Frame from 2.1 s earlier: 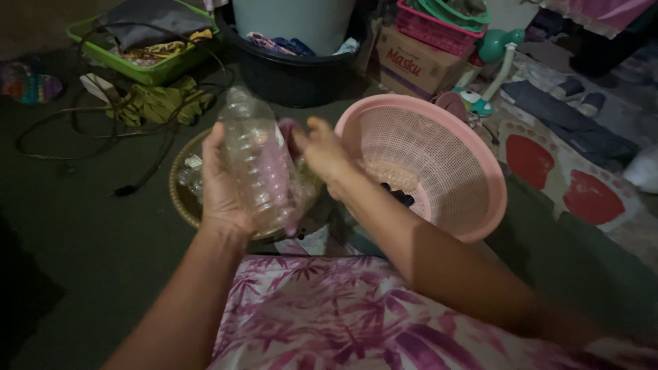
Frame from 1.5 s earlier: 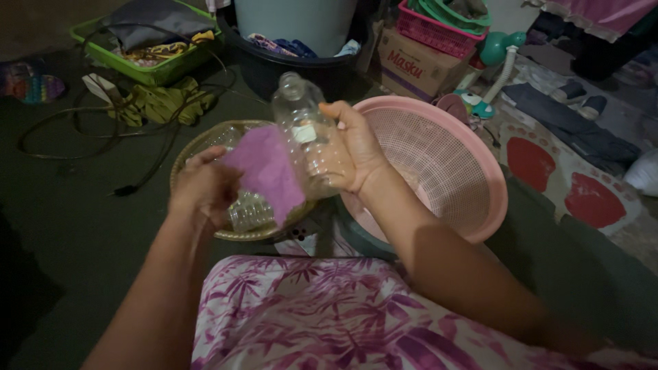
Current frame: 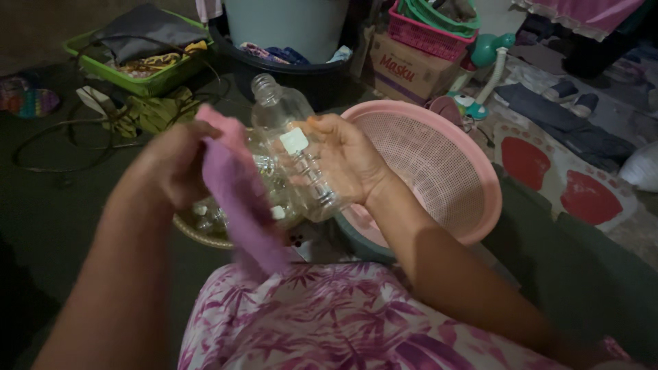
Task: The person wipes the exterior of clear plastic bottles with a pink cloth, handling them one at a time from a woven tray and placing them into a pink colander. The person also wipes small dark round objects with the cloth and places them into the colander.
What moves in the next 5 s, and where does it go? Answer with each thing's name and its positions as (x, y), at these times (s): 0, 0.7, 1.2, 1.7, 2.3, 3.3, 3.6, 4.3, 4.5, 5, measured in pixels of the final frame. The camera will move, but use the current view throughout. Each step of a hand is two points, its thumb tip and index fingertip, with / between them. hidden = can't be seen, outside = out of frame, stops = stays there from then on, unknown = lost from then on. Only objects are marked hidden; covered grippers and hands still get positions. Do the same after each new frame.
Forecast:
pink and purple cloth: (236, 190) (221, 128) (231, 146) (276, 174) (269, 150) (239, 154) (226, 140) (240, 131) (279, 131) (296, 204)
clear plastic bottle with label: (296, 149) (264, 149) (273, 161) (282, 149) (287, 164) (272, 170) (268, 176) (273, 161) (290, 121) (301, 108)
left hand: (211, 117)/(234, 132) (223, 113)/(240, 110) (229, 116)/(259, 121) (264, 122)/(278, 124) (259, 114)/(278, 119) (233, 106)/(238, 107) (217, 104)/(233, 109) (229, 100)/(250, 103) (287, 116)/(277, 111) (285, 160)/(292, 160)
right hand: (318, 118)/(282, 126) (285, 132)/(258, 108) (253, 141)/(281, 101) (282, 112)/(294, 91) (292, 130)/(304, 107) (269, 182)/(283, 127) (268, 161)/(274, 131) (268, 164)/(295, 117) (302, 102)/(310, 75) (279, 128)/(322, 82)

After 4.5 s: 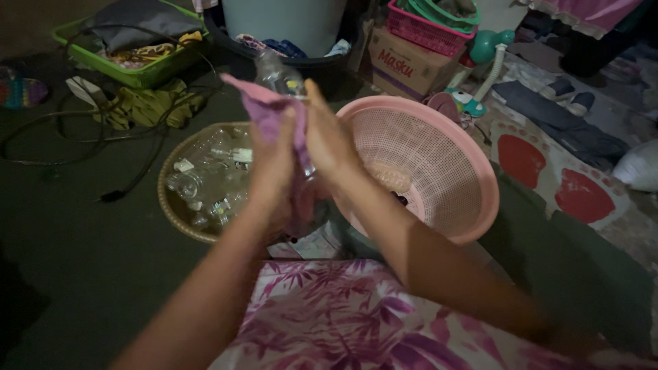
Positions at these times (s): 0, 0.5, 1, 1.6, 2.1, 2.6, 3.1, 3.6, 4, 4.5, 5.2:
pink and purple cloth: (280, 128) (295, 203) (248, 209) (172, 206) (195, 182) (339, 152) (368, 153) (376, 147) (359, 134) (319, 155) (295, 161)
clear plastic bottle with label: (290, 118) (301, 105) (304, 144) (252, 169) (249, 163) stops
clear plastic bottle: (387, 177) (387, 177) (387, 177) (387, 177) (387, 177) (401, 178) (416, 180) (409, 194) (410, 176) (379, 161) (299, 119)
left hand: (288, 113)/(278, 108) (284, 158)/(292, 158) (222, 180)/(238, 173) (115, 183)/(138, 183) (145, 159)/(168, 149) (309, 119)/(328, 119) (348, 126)/(365, 126) (357, 128)/(373, 126) (333, 116)/(358, 108) (286, 122)/(317, 115) (277, 120)/(305, 125)
right hand: (303, 99)/(311, 72) (279, 126)/(324, 80) (291, 123)/(316, 116) (258, 183)/(239, 140) (257, 163)/(262, 127) (373, 148)/(382, 126) (367, 172)/(371, 157) (388, 191)/(402, 179) (414, 156)/(392, 167) (393, 135)/(372, 142) (296, 109)/(320, 93)

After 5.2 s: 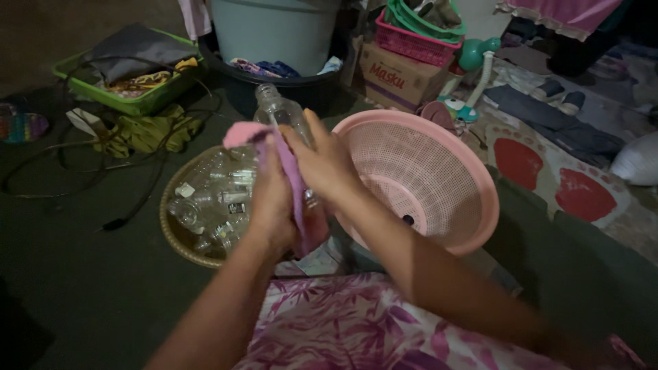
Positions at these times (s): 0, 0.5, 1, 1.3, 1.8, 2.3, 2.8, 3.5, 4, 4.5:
pink and purple cloth: (288, 180) (243, 160) (220, 145) (203, 126) (216, 157) (234, 141) (279, 188) (291, 205) (291, 208) (294, 217)
clear plastic bottle: (290, 139) (282, 190) (258, 179) (248, 182) (255, 192) (254, 156) (277, 133) (311, 114) (301, 125) (300, 113)
left hand: (268, 142)/(297, 144) (241, 115)/(270, 129) (213, 110)/(230, 116) (184, 117)/(206, 111) (214, 130)/(228, 133) (188, 108)/(251, 117) (264, 139)/(288, 148) (276, 170)/(288, 168) (256, 151)/(293, 154) (278, 168)/(288, 173)
right hand: (286, 130)/(309, 112) (284, 154)/(284, 153) (254, 206)/(274, 159) (284, 164)/(250, 177) (266, 204)/(270, 175) (290, 147)/(257, 173) (290, 112)/(314, 104) (280, 118)/(344, 72) (271, 125)/(324, 87) (265, 127)/(332, 62)

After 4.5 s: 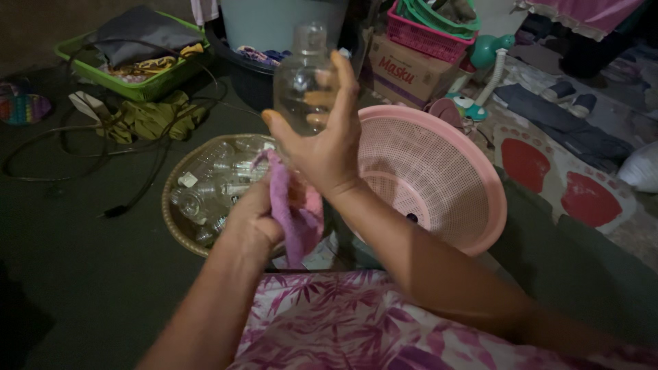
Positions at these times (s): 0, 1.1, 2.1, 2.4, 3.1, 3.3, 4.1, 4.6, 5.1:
pink and purple cloth: (295, 211) (312, 196) (241, 173) (268, 122) (285, 133) (290, 115) (291, 111) (294, 119) (300, 137)
clear plastic bottle: (305, 103) (242, 175) (229, 146) (282, 193) (287, 211) (288, 202) (283, 203) (280, 205) (286, 214)
left hand: (281, 159)/(290, 165) (222, 129)/(259, 143) (195, 124)/(244, 119) (238, 136)/(253, 142) (319, 184)/(273, 167) (292, 166)/(312, 173) (278, 161)/(315, 174) (276, 165)/(311, 176) (320, 196)/(275, 164)
right hand: (268, 116)/(341, 50) (310, 157)/(303, 156) (226, 196)/(242, 132) (239, 106)/(274, 81) (274, 129)/(281, 136) (283, 111)/(272, 113) (281, 100)/(265, 105) (285, 106)/(268, 108) (295, 104)/(291, 125)

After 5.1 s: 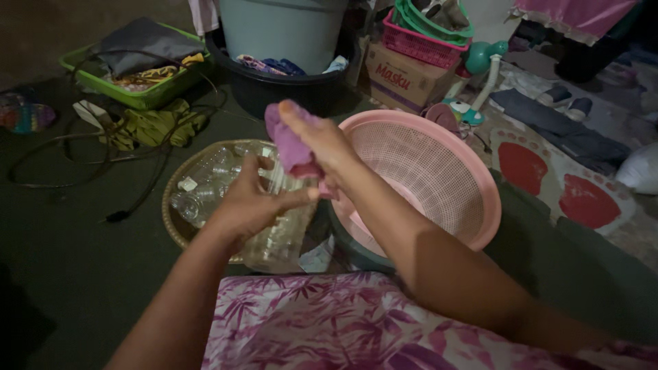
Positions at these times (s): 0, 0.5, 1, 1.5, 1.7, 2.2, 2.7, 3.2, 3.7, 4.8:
pink and purple cloth: (294, 142) (251, 164) (279, 178) (290, 190) (298, 140) (258, 146) (273, 137) (286, 147) (334, 173) (375, 223)
clear plastic bottle: (282, 216) (255, 190) (238, 182) (250, 174) (259, 135) (248, 168) (246, 159) hidden hidden hidden
left hand: (313, 197)/(270, 167) (213, 133)/(250, 138) (208, 149)/(230, 163) (215, 156)/(217, 168) (201, 168)/(196, 165) (225, 164)/(213, 157) (214, 151)/(198, 151) (279, 115)/(274, 115) (325, 136)/(335, 145) (378, 226)/(372, 224)
right hand: (289, 110)/(286, 131) (233, 151)/(235, 125) (276, 172)/(267, 147) (264, 186)/(288, 153) (270, 154)/(289, 107) (246, 149)/(250, 134) (264, 129)/(270, 122) (321, 98)/(300, 111) (342, 196)/(341, 186) (389, 234)/(384, 225)

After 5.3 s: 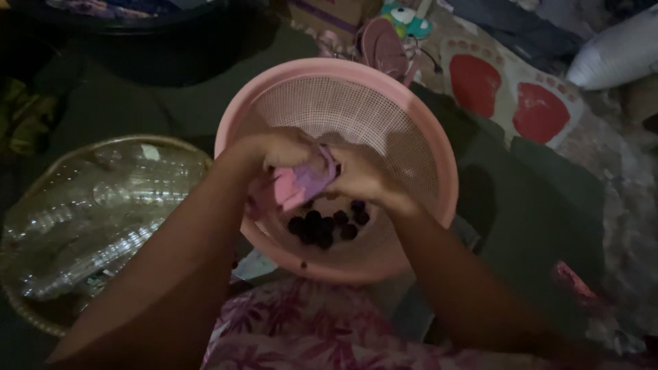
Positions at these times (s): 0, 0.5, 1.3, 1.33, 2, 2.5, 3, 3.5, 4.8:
pink and purple cloth: (298, 183) (295, 166) (249, 192) (248, 192) (241, 208) (251, 211) (254, 253) (164, 301) (159, 350)
small black bottle caps: hidden (314, 102) (273, 149) (272, 148) (263, 157) (234, 202) (189, 269) (91, 261) (110, 242)
left hand: (321, 175)/(321, 167) (315, 122)/(306, 83) (217, 139)/(252, 136) (216, 138)/(253, 135) (194, 145)/(241, 138) (171, 148)/(219, 147) (178, 252)/(164, 217) (74, 275)/(75, 226) (76, 215)/(106, 221)
right hand: (318, 198)/(309, 159) (322, 163)/(304, 124) (296, 197)/(287, 175) (296, 210)/(287, 190) (307, 172)/(308, 154) (252, 178)/(254, 139) (226, 202)/(216, 174) (101, 261)/(112, 223) (87, 332)/(76, 288)

